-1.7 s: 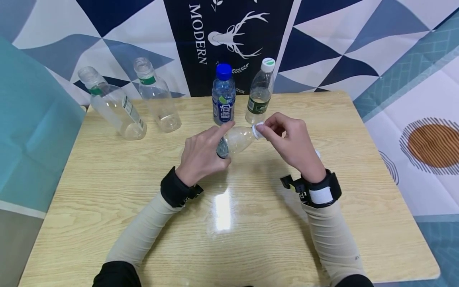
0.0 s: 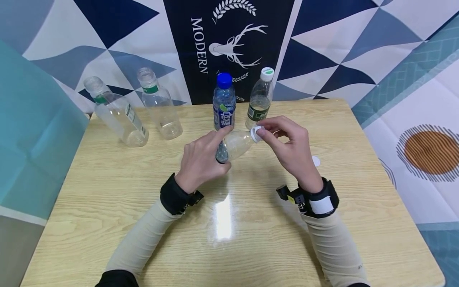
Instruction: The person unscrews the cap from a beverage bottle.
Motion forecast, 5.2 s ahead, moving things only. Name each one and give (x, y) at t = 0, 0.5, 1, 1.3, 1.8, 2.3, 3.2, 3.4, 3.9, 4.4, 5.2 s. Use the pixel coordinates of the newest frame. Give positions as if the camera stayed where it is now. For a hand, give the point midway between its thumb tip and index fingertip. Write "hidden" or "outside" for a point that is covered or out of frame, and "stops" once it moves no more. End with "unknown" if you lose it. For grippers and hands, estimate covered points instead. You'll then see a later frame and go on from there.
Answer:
clear bottle with dark green label: (222, 151) (223, 152) (225, 153) (223, 151) (224, 151) (224, 151) (217, 144) (214, 142) (197, 133) (196, 105) (197, 104)
white bottle cap with green logo: (258, 132) (259, 131) (269, 133) (296, 142) (303, 171) (303, 172) hidden hidden hidden hidden hidden
left hand: (237, 145) (237, 145) (238, 146) (238, 146) (238, 146) (237, 146) (231, 140) (228, 138) (206, 122) (203, 98) (201, 102)
right hand: (267, 128) (269, 131) (278, 134) (306, 145) (312, 177) (310, 177) (258, 139) (256, 137) (263, 137) stops

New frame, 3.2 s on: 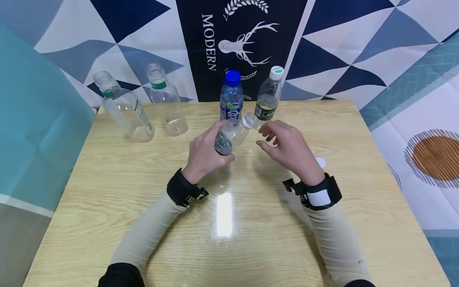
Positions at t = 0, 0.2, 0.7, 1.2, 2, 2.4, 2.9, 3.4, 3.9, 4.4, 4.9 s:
clear bottle with dark green label: (224, 142) (222, 140) (204, 130) (204, 103) stops
blue-labeled drink bottle: (232, 103) (232, 103) (232, 103) (232, 103) (232, 103) (232, 103) (232, 103) (233, 103) (235, 99) (236, 108) (228, 136)
blue bottle cap: (233, 77) (233, 77) (233, 77) (233, 77) (233, 77) (233, 77) (233, 77) (234, 77) (236, 75) (242, 83) (245, 115)
left hand: (239, 139) (236, 137) (214, 120) (211, 95) (208, 99) (222, 122) (240, 108) (241, 95) (244, 92) (247, 101) (241, 129)
right hand: (266, 139) (264, 136) (271, 137) stops

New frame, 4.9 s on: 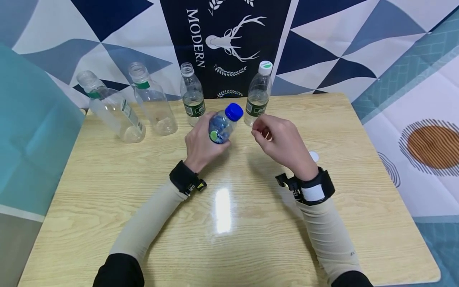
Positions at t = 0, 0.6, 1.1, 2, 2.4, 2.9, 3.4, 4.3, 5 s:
blue-labeled drink bottle: (218, 133) (217, 145) (217, 146) (217, 147) (217, 146) (215, 145) (215, 145) stops
blue bottle cap: (234, 112) (249, 129) (255, 138) (257, 133) (256, 133) (254, 134) (251, 130) (250, 131) (247, 126)
left hand: (231, 126) (238, 141) (236, 140) (240, 144) (239, 144) (237, 141) stops

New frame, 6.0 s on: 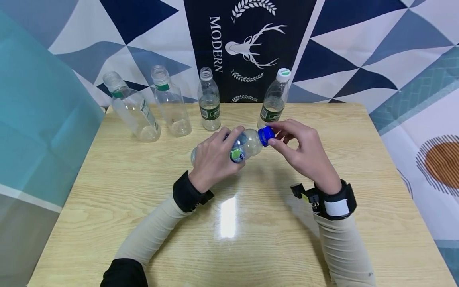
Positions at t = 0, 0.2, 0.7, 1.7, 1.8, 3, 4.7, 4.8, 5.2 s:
blue-labeled drink bottle: (228, 147) (228, 147) (228, 148) (229, 147) (231, 148) (232, 147) (246, 108) (247, 105) (244, 104)
blue bottle cap: (268, 135) (268, 136) (268, 136) (290, 135) (308, 136) (332, 177) stops
left hand: (251, 145) (251, 145) (252, 145) (252, 145) (251, 145) (252, 143) (254, 100) (256, 98) (255, 95)
right hand: (276, 133) (275, 133) (277, 130) (299, 136) (314, 138) (342, 182) unknown

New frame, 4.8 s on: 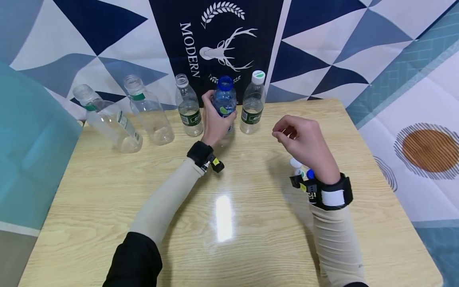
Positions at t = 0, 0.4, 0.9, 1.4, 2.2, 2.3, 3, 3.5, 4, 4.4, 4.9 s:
clear bottle with dark green label: (252, 106) (252, 106) (252, 106) (252, 106) (252, 106) (254, 103) (259, 100) (259, 121) (239, 145) (226, 151) (217, 154)
white bottle cap with green logo: (258, 77) (258, 77) (258, 77) (258, 77) (258, 77) (259, 74) (267, 71) (279, 91) (267, 120) (255, 128) (257, 143)
left hand: (233, 101) (233, 98) (231, 99) (227, 108) (265, 111) (265, 106) (268, 93) (271, 112) (254, 138) (242, 145) (236, 149)
right hand: (282, 133) (279, 133) (280, 132) (282, 129) (281, 131) (280, 131) (282, 130) (284, 128) (282, 123) (266, 133) (268, 141)

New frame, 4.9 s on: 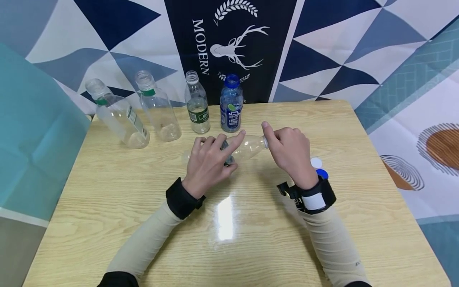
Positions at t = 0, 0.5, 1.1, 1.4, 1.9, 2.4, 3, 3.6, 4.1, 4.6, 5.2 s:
white bottle cap with green logo: (268, 142) (267, 141) (267, 139) (265, 139) (263, 138) (260, 137) (260, 134) (261, 131) (261, 133) stops
right hand: (279, 140) (278, 140) (276, 142) (280, 139) (274, 138) (270, 138) (267, 129) (269, 130) stops

